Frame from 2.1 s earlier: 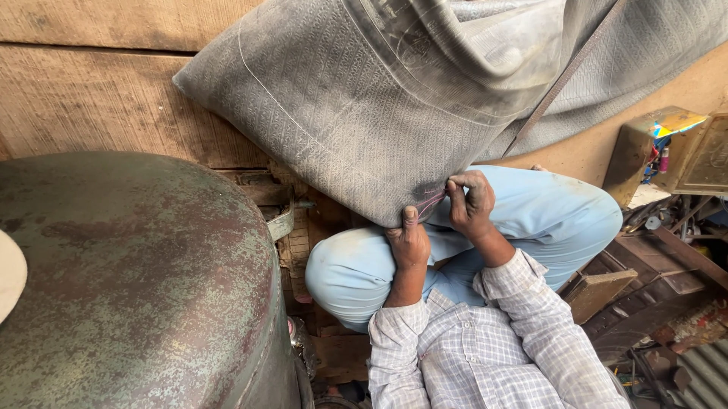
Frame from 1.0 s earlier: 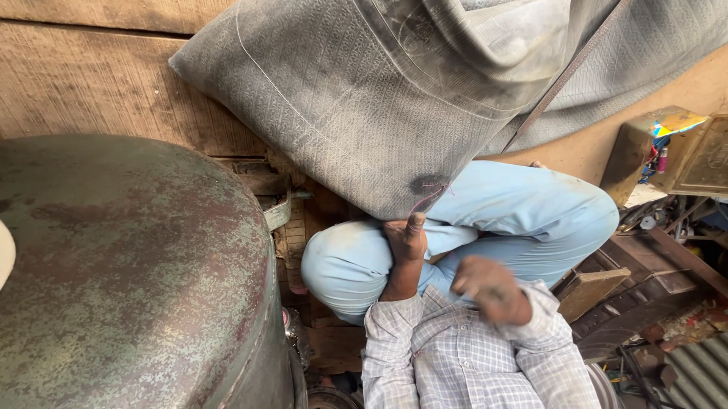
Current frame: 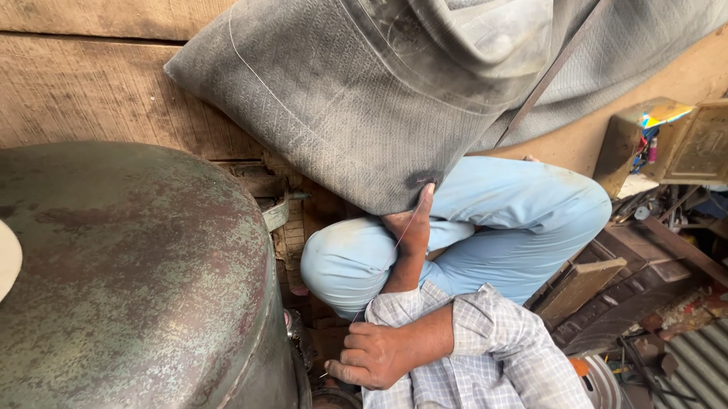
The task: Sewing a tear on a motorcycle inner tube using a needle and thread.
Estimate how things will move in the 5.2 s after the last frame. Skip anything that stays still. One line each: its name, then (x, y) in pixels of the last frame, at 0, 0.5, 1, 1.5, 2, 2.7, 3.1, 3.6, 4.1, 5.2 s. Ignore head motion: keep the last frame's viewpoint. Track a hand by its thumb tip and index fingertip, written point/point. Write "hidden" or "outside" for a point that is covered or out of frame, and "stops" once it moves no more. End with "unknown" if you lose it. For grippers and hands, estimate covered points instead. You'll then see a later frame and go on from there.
sewing needle with purple thread: (324, 375) (336, 364) (441, 210) (434, 199) (433, 196) (434, 193) (427, 189) stops
left hand: (430, 188)/(396, 179) (411, 193)/(397, 182) (402, 190)/(396, 176) (407, 189)/(400, 179) (408, 187)/(412, 178) (408, 189)/(407, 177) (410, 187)/(417, 186) (410, 187)/(419, 186) (408, 186)/(415, 186) (407, 186)/(413, 183)
right hand: (341, 374)/(328, 363) (359, 357)/(337, 350) (450, 201)/(449, 198) (443, 195)/(441, 192) (445, 192)/(441, 190) (447, 189)/(443, 187) (438, 188)/(438, 182) stops

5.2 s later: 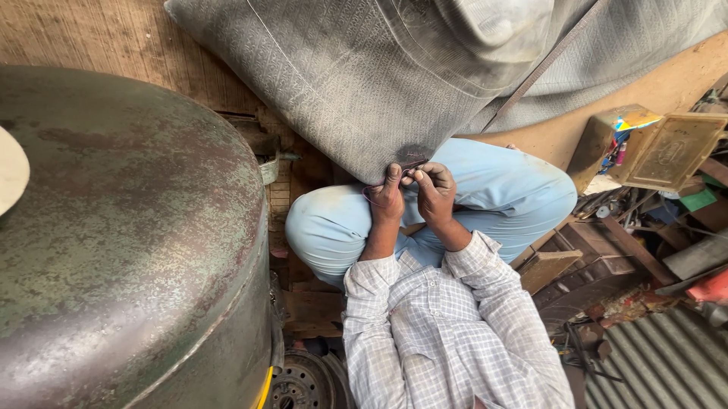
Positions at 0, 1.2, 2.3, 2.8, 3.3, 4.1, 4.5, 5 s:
sewing needle with purple thread: (409, 172) (416, 168) hidden hidden (439, 154) (436, 162) hidden hidden
left hand: (395, 165)/(400, 164) (399, 167)/(408, 164) (396, 167)/(396, 153) (402, 174)/(401, 162) (420, 166)/(415, 159) (420, 173)/(415, 162) (411, 178)/(403, 162) (412, 173)/(398, 155)
right hand: (421, 174)/(421, 168) (428, 163)/(427, 159) (470, 194)/(468, 180) (454, 220)/(443, 203) (450, 153)/(445, 148) (448, 149)/(450, 149) (478, 151)/(472, 148) (547, 144)/(538, 147)

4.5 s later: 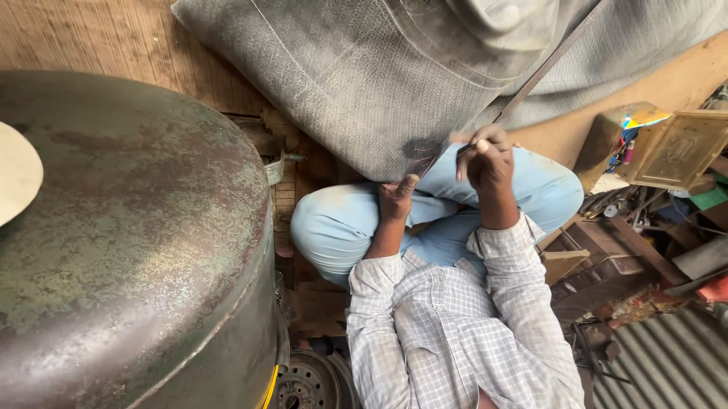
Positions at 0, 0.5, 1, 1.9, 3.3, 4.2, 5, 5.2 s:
left hand: (416, 173)/(408, 156) (418, 167)/(403, 150) (413, 166)/(378, 152) (436, 193)/(428, 193) (434, 182)/(434, 177) (423, 184)/(417, 182) (405, 161)/(395, 145) (403, 161)/(398, 148)
right hand: (484, 144)/(478, 141) (554, 136)/(545, 138) (541, 137)/(540, 132) (519, 138)/(517, 133) (567, 126)/(557, 116) (658, 114)/(657, 97) (634, 101)/(630, 84) (622, 92)/(619, 79)

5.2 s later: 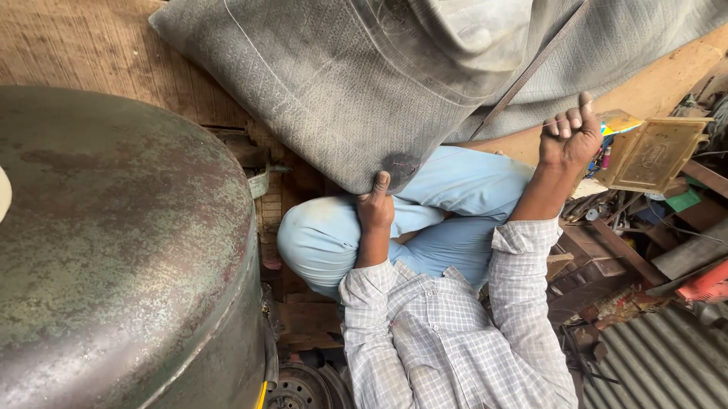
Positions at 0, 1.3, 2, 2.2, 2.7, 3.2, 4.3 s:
left hand: (383, 174)/(378, 160) (388, 168)/(389, 156) (387, 164)/(392, 151) (387, 165)/(385, 150) (387, 166)/(382, 149) (388, 167)/(380, 147) (409, 171)/(397, 159)
right hand: (594, 104)/(591, 91) (422, 182)/(422, 178) (421, 179)/(420, 179) (421, 177)/(420, 177) (420, 181)/(421, 180) (422, 174)/(425, 168) (425, 171)/(423, 164)

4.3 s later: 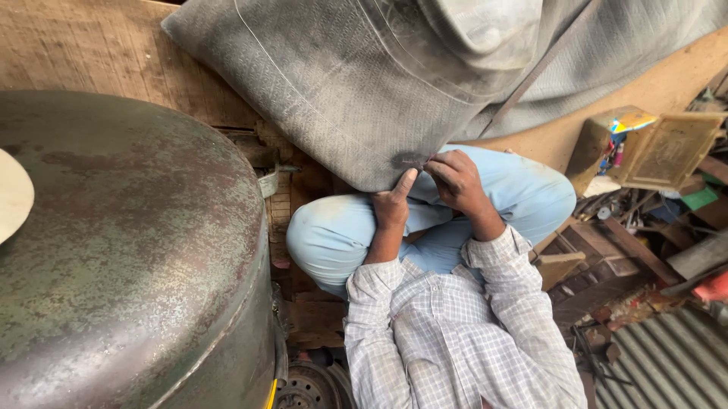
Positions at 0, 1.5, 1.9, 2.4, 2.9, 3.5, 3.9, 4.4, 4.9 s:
left hand: (413, 172)/(402, 160) (411, 170)/(397, 157) (408, 178)/(402, 165) (411, 178)/(407, 171) (407, 177)/(393, 161) (408, 180)/(399, 165) (397, 175)/(387, 154) (396, 173)/(392, 154) (396, 171)/(401, 160)
right hand: (428, 172)/(426, 165) (425, 168)/(424, 162) (421, 176)/(421, 167) (405, 199)/(402, 191) (360, 308)/(359, 301) (433, 217)/(433, 225) (433, 168)/(436, 165) (427, 167)/(431, 164) (438, 170)/(437, 168)

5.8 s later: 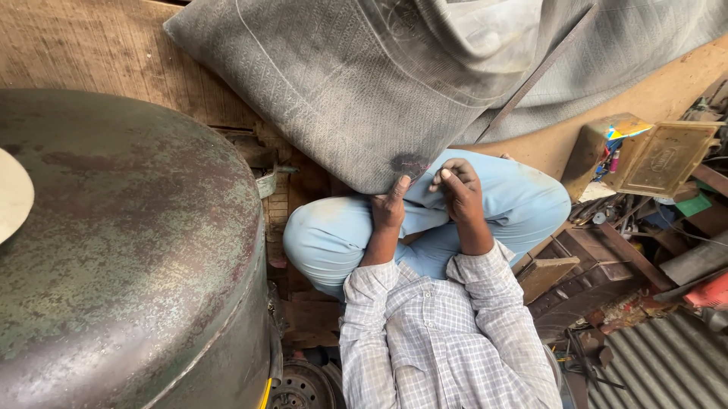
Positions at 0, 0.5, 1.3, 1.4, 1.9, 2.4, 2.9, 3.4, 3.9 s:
sewing needle with purple thread: (439, 173) (435, 167) (438, 155) (437, 156) (430, 173) (429, 165) (433, 161) (432, 161) (425, 166)
right hand: (442, 173)/(438, 172) (447, 173)/(448, 162) (434, 163)/(437, 161) (432, 165)/(435, 163) (435, 181)/(436, 180) (434, 171)/(432, 156) (432, 172)/(434, 168) (439, 167)/(440, 155) (430, 168)/(434, 165)

